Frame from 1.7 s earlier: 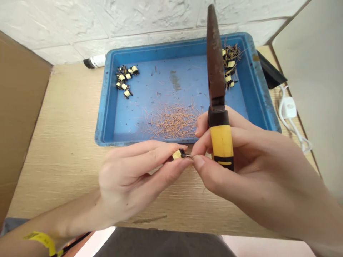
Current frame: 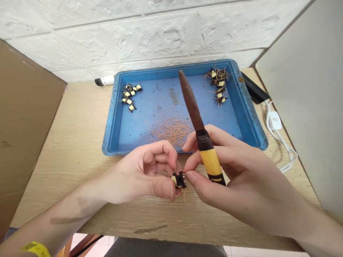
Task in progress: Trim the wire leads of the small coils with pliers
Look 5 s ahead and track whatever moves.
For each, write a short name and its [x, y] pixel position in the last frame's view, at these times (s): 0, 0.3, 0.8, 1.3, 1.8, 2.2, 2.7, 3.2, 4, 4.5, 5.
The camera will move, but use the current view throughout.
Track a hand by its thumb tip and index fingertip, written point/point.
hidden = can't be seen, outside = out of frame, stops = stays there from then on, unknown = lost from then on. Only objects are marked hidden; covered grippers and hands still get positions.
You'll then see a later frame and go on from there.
yellow-handled needle-nose pliers: [202, 134] [213, 121] [213, 133] [214, 134] [209, 135] [209, 136] [212, 133] [206, 133] [211, 128] [218, 123] [212, 139]
small yellow and black coil: [178, 181] [168, 164] [171, 164] [175, 164] [176, 162] [175, 162] [175, 163] [173, 162] [167, 154] [159, 145] [141, 129]
left hand: [184, 193]/[172, 172] [182, 181]/[166, 156] [186, 176]/[169, 166] [195, 174]/[171, 161] [187, 177]/[175, 165] [188, 170]/[169, 170] [186, 174]/[188, 158] [182, 171]/[184, 164] [176, 163]/[172, 156] [170, 152]/[165, 148] [154, 134]/[145, 130]
right hand: [189, 168]/[187, 184] [185, 158]/[182, 159] [179, 161]/[178, 160] [185, 160]/[179, 159] [183, 157]/[178, 166] [183, 159]/[184, 174] [186, 157]/[182, 168] [188, 160]/[183, 171] [190, 155]/[189, 169] [196, 151]/[192, 167] [210, 152]/[210, 161]

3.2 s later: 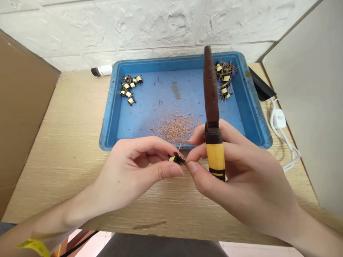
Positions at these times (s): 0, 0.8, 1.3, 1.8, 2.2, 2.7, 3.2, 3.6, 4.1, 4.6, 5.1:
yellow-handled needle-nose pliers: [213, 128] [219, 123] [228, 117] [218, 135] [214, 137] [212, 139] [212, 139] [214, 139] [215, 142] [237, 131] [232, 134]
small yellow and black coil: [176, 158] [170, 150] [161, 141] [142, 122] [141, 121] [140, 121] [140, 120] [140, 122] [139, 126] [99, 108] [143, 132]
left hand: [184, 169]/[188, 161] [179, 160]/[176, 152] [173, 148]/[168, 143] [157, 129]/[148, 123] [156, 128]/[146, 122] [158, 128]/[150, 123] [156, 127]/[149, 120] [147, 124]/[157, 120] [148, 128]/[153, 133] [110, 106]/[113, 111] [168, 137]/[158, 145]
right hand: [192, 157]/[186, 169] [194, 152]/[193, 166] [201, 148]/[197, 164] [215, 149]/[214, 159] [210, 147]/[210, 157] [206, 151]/[206, 160] [211, 149]/[216, 160] [213, 151]/[220, 163] [215, 154]/[226, 169] [234, 142]/[237, 154] [225, 146]/[237, 158]

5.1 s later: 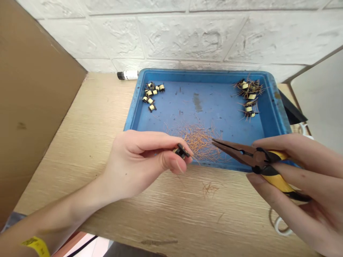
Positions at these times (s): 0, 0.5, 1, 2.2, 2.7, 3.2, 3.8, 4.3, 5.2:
yellow-handled needle-nose pliers: [263, 161] [246, 169] [245, 167] [243, 167] [242, 168] [242, 160] [246, 163] [247, 162] [250, 165]
small yellow and black coil: [181, 151] [181, 151] [181, 152] [182, 153] [181, 150] [106, 87] [168, 135] [172, 143] [189, 160]
left hand: [216, 165]/[195, 167] [193, 154]/[201, 154] [196, 157]/[201, 155] [196, 158]/[196, 159] [192, 157]/[196, 154] [133, 79]/[123, 96] [191, 143]/[179, 143] unknown
right hand: [253, 171]/[270, 189] [241, 178]/[245, 190] [241, 175]/[246, 190] [240, 174]/[239, 183] [241, 178]/[243, 190] [241, 174]/[252, 192] [242, 172]/[253, 191] [240, 168]/[260, 189] [242, 169]/[251, 188]

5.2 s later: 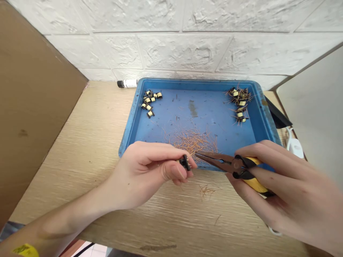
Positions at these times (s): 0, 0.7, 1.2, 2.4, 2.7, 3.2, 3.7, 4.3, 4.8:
yellow-handled needle-nose pliers: [241, 167] [242, 174] [243, 176] [234, 177] [235, 173] [242, 168] [257, 159] [256, 163] [244, 166]
small yellow and black coil: [185, 163] [180, 163] [183, 167] [181, 163] [181, 157] [183, 157] [195, 189] [199, 193] [197, 194]
left hand: [200, 165]/[195, 178] [188, 158]/[190, 182] [193, 165]/[187, 185] [204, 165]/[186, 174] [203, 162]/[190, 166] [199, 163]/[188, 163] [206, 191]/[202, 198] [214, 197]/[203, 203] [204, 193]/[202, 203]
right hand: [234, 171]/[243, 188] [240, 172]/[253, 198] [244, 173]/[257, 200] [230, 177]/[235, 196] [235, 174]/[243, 199] [239, 167]/[250, 190] [219, 170]/[214, 191] [218, 175]/[214, 203] [205, 182]/[216, 211]

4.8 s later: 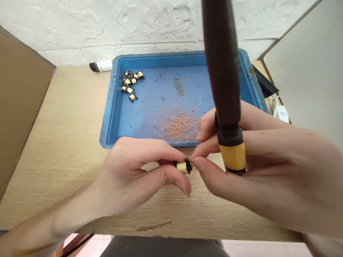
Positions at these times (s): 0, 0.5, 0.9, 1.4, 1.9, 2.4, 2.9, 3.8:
yellow-handled needle-nose pliers: [229, 127] [227, 126] [226, 123] [222, 124] [219, 127] [233, 118] [229, 117] [234, 126]
small yellow and black coil: [183, 166] [183, 167] [184, 168] [183, 167] [182, 161] [181, 143] [175, 144] [160, 134]
left hand: [191, 165]/[189, 175] [189, 165]/[186, 179] [188, 167]/[183, 180] [188, 162]/[190, 178] [195, 165]/[187, 171] [190, 150]/[198, 144] [184, 150]/[195, 141] [163, 138]/[176, 141]
right hand: [191, 153]/[202, 179] [192, 157]/[206, 184] [194, 154]/[200, 181] [192, 155]/[201, 180] [196, 149]/[210, 177] [196, 145]/[190, 153] [201, 138]/[222, 170] [218, 132]/[231, 154]

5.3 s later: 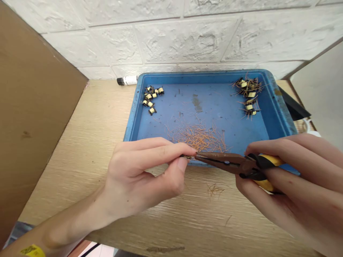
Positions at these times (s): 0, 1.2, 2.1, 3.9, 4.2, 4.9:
yellow-handled needle-nose pliers: [252, 167] [250, 164] [254, 169] hidden [263, 157] [291, 127]
small yellow and black coil: [185, 156] [183, 153] [187, 154] [181, 149] [183, 149] hidden
left hand: [177, 150]/[196, 158] [179, 154]/[196, 165] [188, 155]/[199, 159] [186, 148]/[195, 143] [182, 145]/[196, 141] [161, 109]/[164, 107]
right hand: [237, 174]/[262, 193] [241, 170]/[260, 187] [236, 173]/[259, 190] unknown

